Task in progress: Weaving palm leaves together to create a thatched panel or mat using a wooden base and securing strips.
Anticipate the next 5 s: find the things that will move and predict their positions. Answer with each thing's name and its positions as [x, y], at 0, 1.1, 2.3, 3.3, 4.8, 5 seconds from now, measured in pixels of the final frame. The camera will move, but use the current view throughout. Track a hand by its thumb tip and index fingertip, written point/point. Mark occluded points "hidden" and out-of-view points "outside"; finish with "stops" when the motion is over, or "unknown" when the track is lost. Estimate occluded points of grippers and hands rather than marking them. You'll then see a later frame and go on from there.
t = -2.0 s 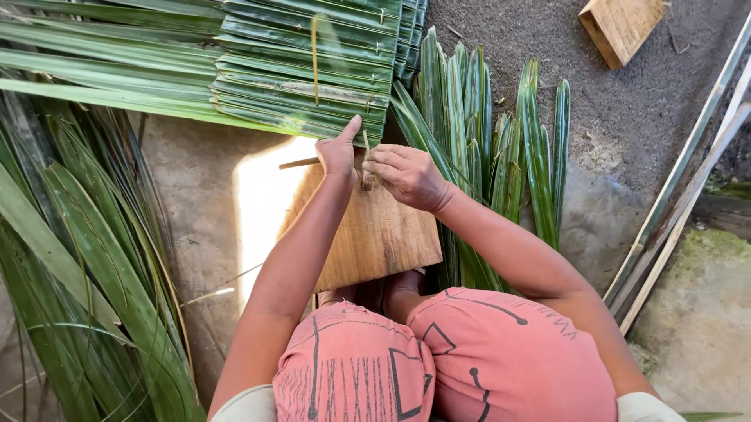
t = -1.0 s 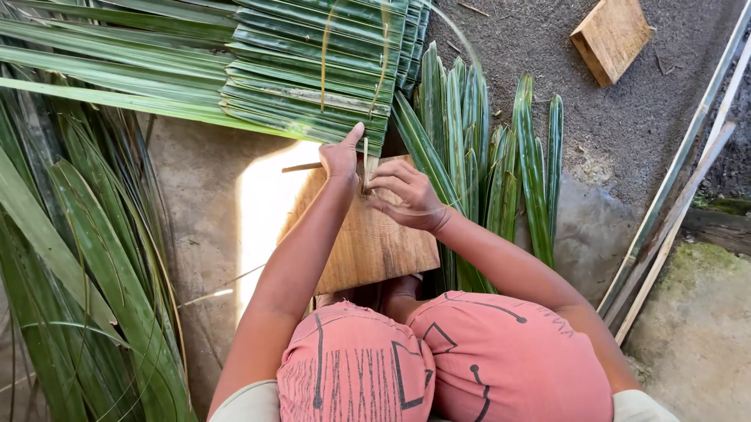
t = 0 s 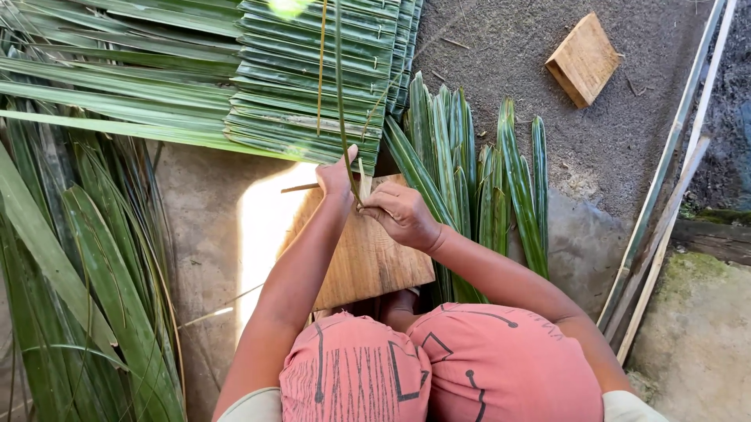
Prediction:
long thin binding strip: [340, 94] [494, 125] [471, 107] stops
left hand: [357, 147]/[340, 165] [358, 144]/[338, 162] [348, 143]/[344, 151] [343, 145]/[347, 127] stops
right hand: [363, 211]/[361, 210] [369, 214]/[366, 210] [368, 113]/[367, 109] [369, 125]/[368, 123] stops

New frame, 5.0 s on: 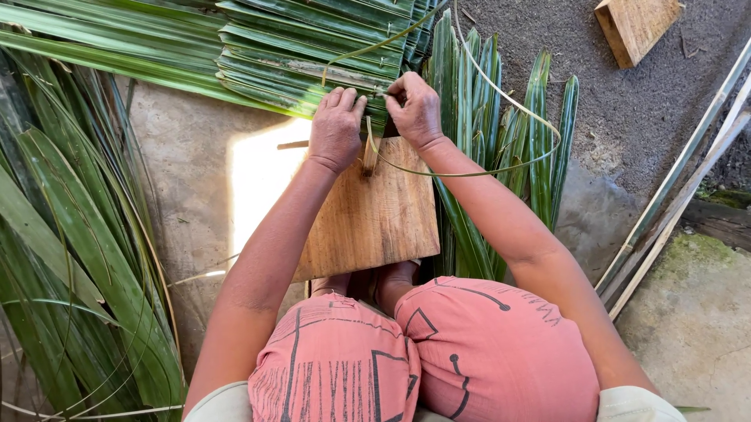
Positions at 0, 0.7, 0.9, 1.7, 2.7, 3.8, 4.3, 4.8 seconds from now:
long thin binding strip: [559, 136] [559, 136] [567, 139] [560, 93] [607, 117] [579, 83] [522, 123] [580, 148]
woven palm leaf panel: [310, 49] [314, 51] [316, 51] [324, 53] [315, 56] [338, 35] [345, 45] [360, 46]
left hand: [358, 117]/[361, 98] [351, 118]/[369, 99] [355, 128]/[369, 100] [362, 145]/[354, 150] [354, 112]/[378, 130] [351, 99]/[387, 112] [379, 161]/[377, 172] [389, 172]/[378, 183]
right hand: [389, 99]/[393, 96] [405, 128]/[400, 114] [401, 179]/[382, 162] [394, 235]/[389, 248] [440, 163]/[397, 146] [459, 112]/[461, 88] [518, 135]/[511, 136] [479, 192]/[490, 188]

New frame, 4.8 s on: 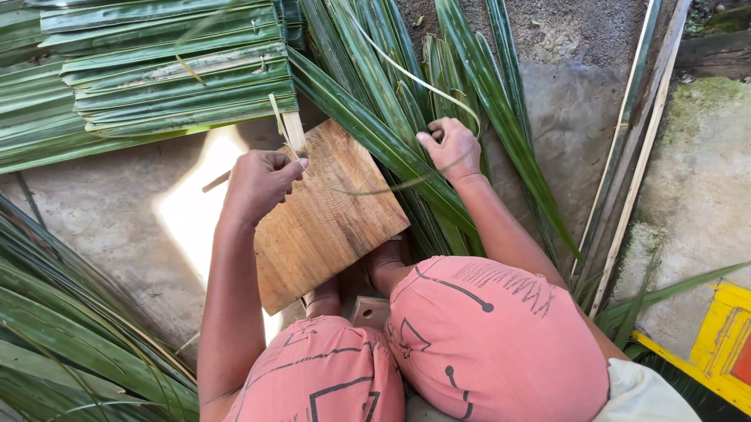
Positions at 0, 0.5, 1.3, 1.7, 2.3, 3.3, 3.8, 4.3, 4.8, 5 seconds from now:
single green palm leaf: [452, 152] [466, 153] [336, 157] [308, 128] [307, 122] [301, 125] [304, 124] [306, 121] [299, 124] [292, 123]
left hand: [302, 167]/[298, 182] [304, 161]/[303, 179] [199, 169]/[200, 175] [175, 138]/[185, 148] [270, 122]/[271, 134] [272, 117]/[268, 124] [269, 123]/[267, 126] [268, 120]/[261, 124] [265, 121]/[258, 126] [261, 118]/[260, 127]
right hand: [422, 138]/[432, 128] [445, 113]/[452, 105] [339, 164]/[338, 151] [308, 136]/[308, 123] [303, 129]/[305, 117] [302, 128]/[304, 116] [308, 108]/[308, 106] [315, 129]/[311, 118] [286, 124]/[296, 116] [280, 120]/[286, 116]

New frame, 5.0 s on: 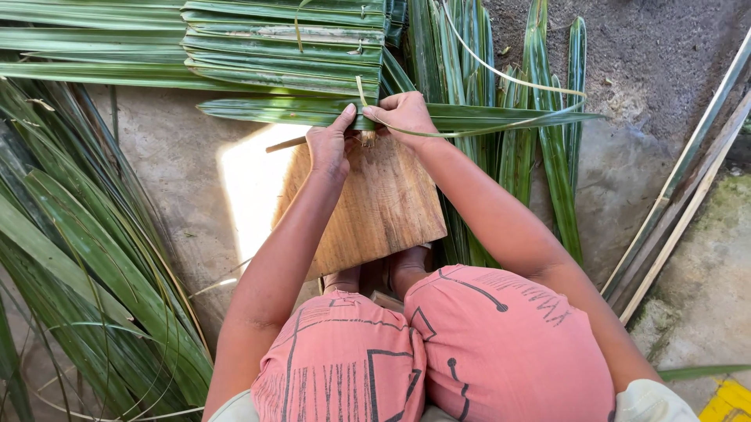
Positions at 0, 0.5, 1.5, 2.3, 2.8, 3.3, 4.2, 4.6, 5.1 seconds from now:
single green palm leaf: [375, 116] [365, 107] [294, 112] [292, 116] [290, 116] [286, 115] [281, 107] [279, 103] [265, 104]
left hand: [350, 104]/[344, 112] [310, 112]/[352, 113] [364, 106]/[353, 108] [361, 112]/[361, 117] [364, 109]/[356, 116] [358, 113]/[358, 114] [358, 100]/[354, 106] [358, 100]/[354, 103] [350, 88]/[339, 105]
right hand: [366, 110]/[371, 108] [364, 99]/[368, 100] [374, 107]/[390, 103] [389, 94]/[392, 95] [391, 120]/[397, 106] [389, 129]/[389, 79] [390, 115]/[387, 81] [405, 96]/[402, 80] [483, 132]/[483, 125]

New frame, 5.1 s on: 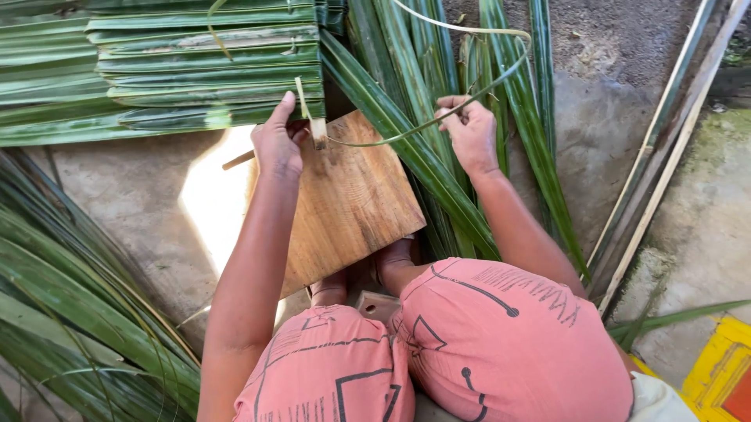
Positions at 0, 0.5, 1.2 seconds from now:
left hand: [293, 89]/[288, 108] [272, 112]/[285, 130] [268, 132]/[281, 138]
right hand: [442, 113]/[441, 105] [459, 128]/[460, 123] [485, 152]/[502, 142]

